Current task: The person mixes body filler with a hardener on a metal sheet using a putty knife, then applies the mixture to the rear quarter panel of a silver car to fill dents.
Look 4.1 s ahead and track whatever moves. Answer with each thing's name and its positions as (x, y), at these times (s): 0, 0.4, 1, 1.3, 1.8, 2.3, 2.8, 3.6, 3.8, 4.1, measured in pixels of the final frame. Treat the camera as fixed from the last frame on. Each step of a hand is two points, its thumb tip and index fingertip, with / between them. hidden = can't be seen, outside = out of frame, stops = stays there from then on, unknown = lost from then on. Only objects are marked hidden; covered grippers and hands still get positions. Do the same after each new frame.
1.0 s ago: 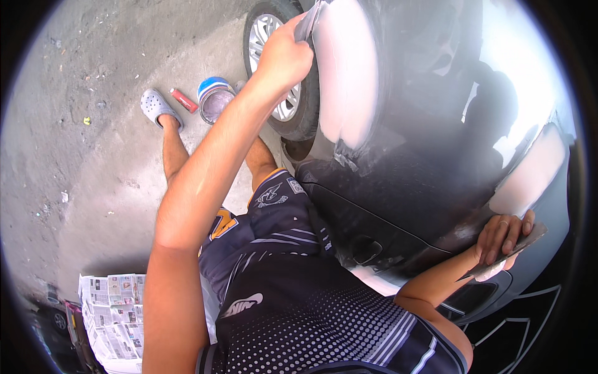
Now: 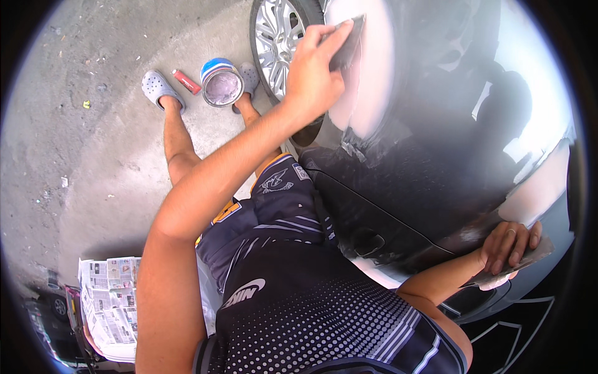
square metal putty spreader: (348, 43) (346, 112) (228, 162) (229, 199) (183, 317) outside (181, 367) (216, 336) (157, 224) (285, 10)
metal sheet with pink body filler: (509, 266) (509, 268) (363, 165) (278, 158) (261, 299) (257, 342) (332, 334) (333, 314) (365, 253) (336, 231)
left hand: (330, 70)/(351, 26) (328, 135)/(360, 102) (241, 178)/(248, 135) (221, 218)/(256, 212) (186, 308)/(252, 324) outside (163, 348)/outside (220, 370)/(191, 322) (161, 235)/(137, 172) (282, 30)/(293, 2)
right hand: (515, 273)/(532, 242) (520, 270)/(532, 242) (390, 153)/(377, 127) (285, 146)/(276, 122) (352, 316)/(290, 245) (311, 348)/(273, 329) (374, 339)/(357, 320) (369, 317)/(339, 301) (386, 244)/(368, 232) (350, 219)/(333, 208)

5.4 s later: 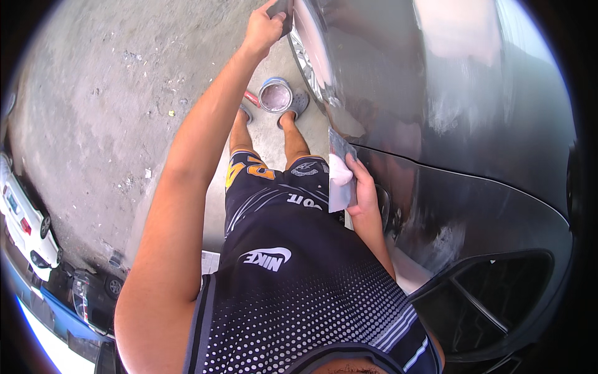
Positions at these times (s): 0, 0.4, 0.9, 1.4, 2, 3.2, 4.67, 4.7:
square metal putty spreader: (282, 16) (306, 51) (278, 96) (251, 148) (308, 68) (143, 179) (302, 300) (305, 300)
metal sheet with pink body filler: (342, 171) (344, 170) (345, 154) (315, 139) (348, 171) (222, 201) (295, 314) (297, 314)
left hand: (284, 15)/outside (306, 63)/(309, 42) (286, 112)/(295, 87) (248, 166)/(267, 146) (310, 76)/(307, 62) (140, 182)/(145, 164) (294, 299)/(305, 301) (298, 300)/(308, 300)
right hand: (349, 155)/(336, 149) (352, 153)/(338, 148) (355, 140)/(338, 134) (321, 124)/(311, 118) (357, 154)/(348, 148) (245, 186)/(228, 171) (297, 320)/(301, 314) (300, 318)/(304, 312)

